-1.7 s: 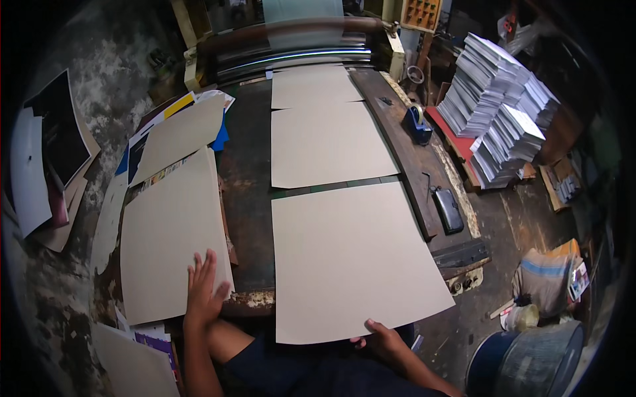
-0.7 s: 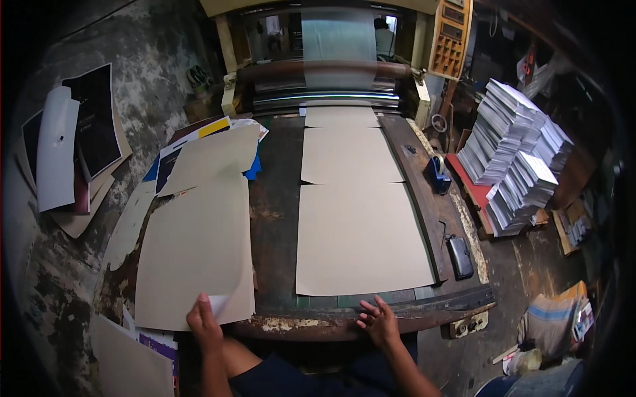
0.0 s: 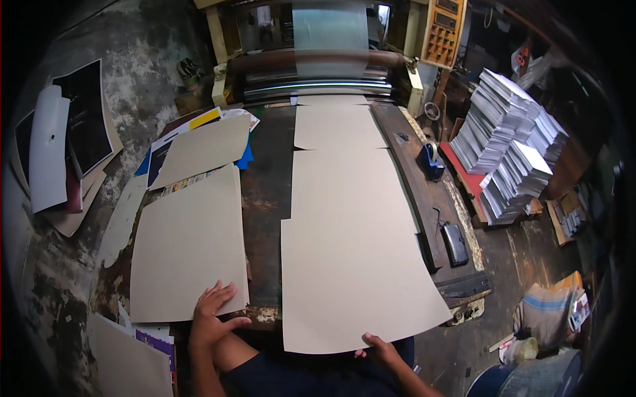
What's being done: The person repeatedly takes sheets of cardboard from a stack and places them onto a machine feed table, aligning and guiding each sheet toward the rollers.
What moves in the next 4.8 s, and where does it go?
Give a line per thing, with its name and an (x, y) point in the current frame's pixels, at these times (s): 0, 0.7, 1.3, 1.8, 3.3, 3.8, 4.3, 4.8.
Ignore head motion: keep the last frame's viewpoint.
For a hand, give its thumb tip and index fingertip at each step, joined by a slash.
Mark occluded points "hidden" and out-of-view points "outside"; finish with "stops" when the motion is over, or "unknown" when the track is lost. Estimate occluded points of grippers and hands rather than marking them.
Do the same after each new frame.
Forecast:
cardboard sheet: (358, 283) (358, 264) (333, 115) stops
cardboard sheet: (189, 248) (188, 247) (251, 233) (341, 292) (359, 244) (335, 182) stops
cardboard sheet: hidden hidden (160, 260) (160, 260) (194, 247) (216, 240) (339, 273) (352, 291)
left hand: (250, 323)/(236, 293) (213, 288)/(220, 291) (241, 310)/(251, 312) (260, 321)/(246, 295) (225, 294)/(226, 290) (252, 306)/(259, 305) (243, 239)/(232, 217) (256, 313)/(240, 278)
right hand: (367, 333)/(359, 338) (376, 318)/(360, 323) (386, 302)/(376, 293) (377, 342)/(371, 346) (381, 288)/(367, 294) (383, 274)/(373, 276) (377, 318)/(371, 325) (382, 350)/(371, 356)

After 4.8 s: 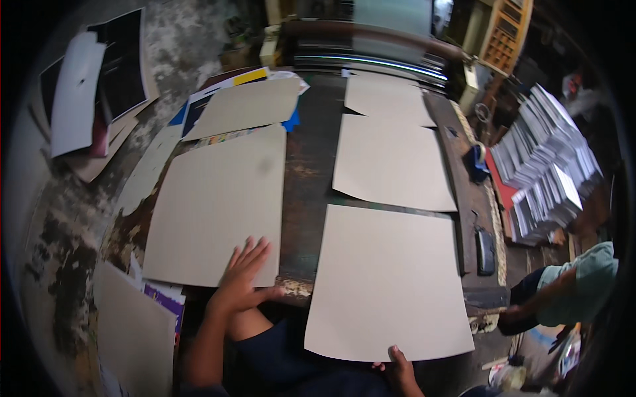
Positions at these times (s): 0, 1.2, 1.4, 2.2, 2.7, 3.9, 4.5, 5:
cardboard sheet: (388, 281) (399, 107) stops
cardboard sheet: (219, 206) (221, 204) (221, 206) (365, 243) (399, 260) (401, 161) stops
cardboard sheet: hidden hidden hidden (233, 209) (233, 209) (366, 255) (407, 278) (425, 258)
cardboard sheet: hidden hidden hidden hidden hidden (216, 208) (229, 208) (229, 216)
left hand: (281, 287)/(270, 246) (253, 270)/(250, 261) (240, 263)/(240, 258) (283, 314)/(301, 298) (260, 291)/(252, 260) (287, 295)/(260, 275) (255, 267)/(254, 267) (254, 281)/(249, 277)
right hand: (396, 345)/(383, 349) outside outside (366, 298)/(358, 299) (370, 316)/(362, 322) (398, 303)/(388, 310) (395, 340)/(383, 343) (408, 290)/(392, 292)

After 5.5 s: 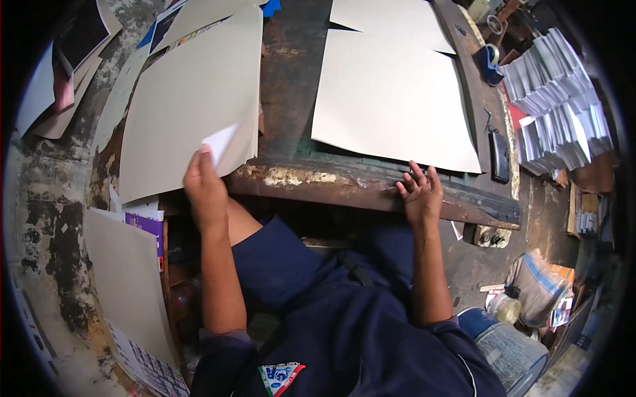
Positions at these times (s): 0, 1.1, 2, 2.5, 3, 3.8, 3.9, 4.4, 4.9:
cardboard sheet: (194, 104) (443, 171) (428, 94) outside stops
cardboard sheet: hidden (192, 99) (170, 94) (373, 121) (417, 178) (405, 121) (400, 112) (397, 24) (397, 24)
cardboard sheet: hidden hidden hidden (180, 98) (180, 98) (182, 91) (210, 82) (373, 147) (391, 166)
left hand: (200, 149)/(211, 151) (238, 180)/(231, 152) (181, 156)/(196, 150) (282, 213)/(288, 207) (240, 172)/(235, 152) (214, 159)/(220, 167) (249, 171)/(249, 176) (292, 228)/(295, 216) (242, 175)/(233, 157)
right hand: (432, 167)/(423, 164) (385, 245)/(368, 248) (400, 175)/(385, 175) (400, 181)/(386, 173) (394, 241)/(378, 247) (412, 201)/(391, 204) (417, 192)/(397, 193) (411, 219)/(398, 222) (410, 245)/(399, 245)

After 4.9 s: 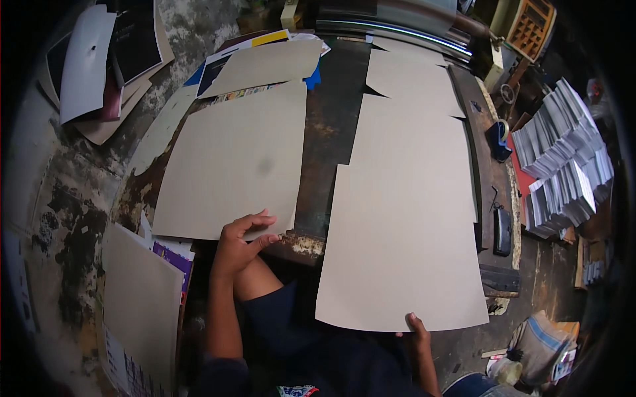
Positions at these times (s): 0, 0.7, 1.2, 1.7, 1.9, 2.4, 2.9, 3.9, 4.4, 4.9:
cardboard sheet: (402, 248) (405, 248) (410, 205) (416, 56) stops
cardboard sheet: hidden hidden hidden hidden hidden (400, 325) (432, 243) (414, 120) stops
cardboard sheet: (234, 164) (239, 161) (231, 158) (351, 181) (404, 230) (440, 253) (456, 268) (414, 215) (408, 197) (399, 190)
left hand: (278, 239)/(272, 222) (254, 228)/(257, 226) (254, 221)/(257, 217) (318, 289)/(326, 286) (323, 301)/(332, 303) (324, 280)/(327, 293) (326, 316)/(328, 327) (289, 231)/(269, 211) (270, 212)/(254, 199) (264, 201)/(254, 196)
right hand: (412, 313)/(402, 314) (409, 312)/(395, 314) (429, 263)/(413, 265) (434, 256)/(413, 247) (415, 277)/(405, 270) (399, 318)/(386, 319) (402, 321)/(387, 321) (419, 275)/(404, 279) (416, 267)/(400, 271) (415, 269)/(400, 274)

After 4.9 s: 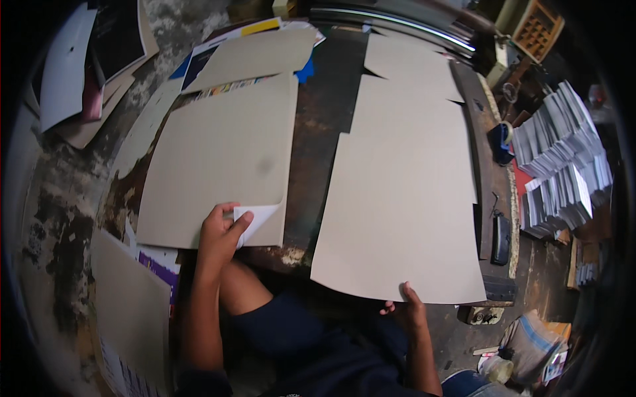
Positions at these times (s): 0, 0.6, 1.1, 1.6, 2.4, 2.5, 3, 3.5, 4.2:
cardboard sheet: (412, 109) (412, 109) (420, 91) (432, 46) (432, 46) (432, 46) (432, 46) (432, 46) hidden
cardboard sheet: (400, 218) (500, 292) (480, 177) (435, 130) (481, 96) stops
cardboard sheet: (219, 164) (210, 160) (210, 160) (210, 160) (210, 160) (210, 160) (213, 167) (371, 182) (417, 152)
cardboard sheet: hidden hidden hidden hidden hidden hidden hidden (194, 174) (216, 165)
left hand: (249, 213)/(239, 206) (261, 234)/(242, 198) (352, 86)/(332, 94) (329, 69)/(323, 75) (250, 139)/(240, 116) (260, 206)/(248, 176) (235, 230)/(245, 230) (310, 296)/(306, 267) (249, 243)/(255, 234)
right hand: (410, 281)/(394, 284) (397, 303)/(379, 305) (396, 276)/(383, 278) (420, 237)/(399, 240) (415, 175)/(417, 174) (416, 176)/(421, 178) (389, 205)/(384, 195) (374, 247)/(365, 250) (397, 187)/(388, 191)

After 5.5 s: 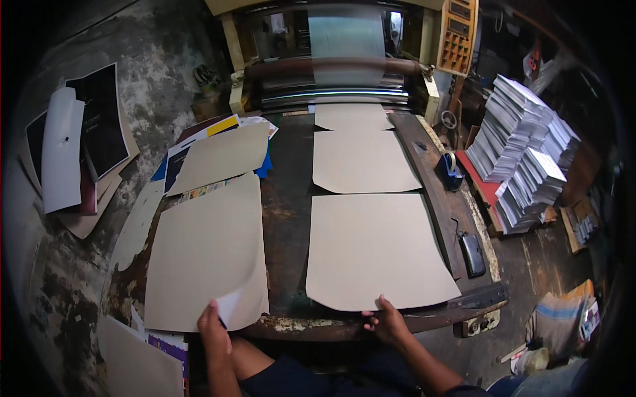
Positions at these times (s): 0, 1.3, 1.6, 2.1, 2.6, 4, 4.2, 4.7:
cardboard sheet: (376, 250) (279, 166) stops
cardboard sheet: (204, 253) (367, 309) (350, 293) (275, 233) stops
cardboard sheet: hidden (211, 259) (199, 258) (270, 259) (361, 287) (334, 328) (341, 318) (360, 286)
cardboard sheet: hidden hidden hidden hidden hidden (351, 232) (351, 224) (348, 207)
left hand: (209, 301)/(222, 298) (256, 320)/(250, 309) (192, 301)/(204, 298) (283, 344)/(290, 344) (313, 358)/(318, 361) (328, 376)/(323, 385) (329, 362)/(325, 371) (323, 320)/(327, 325)
right hand: (383, 295)/(371, 301) (388, 369)/(376, 374) (407, 332)/(390, 335) (414, 320)/(402, 315) (405, 333)/(388, 334) (411, 338)/(398, 337) (413, 334)/(399, 331) (410, 345)/(395, 337)

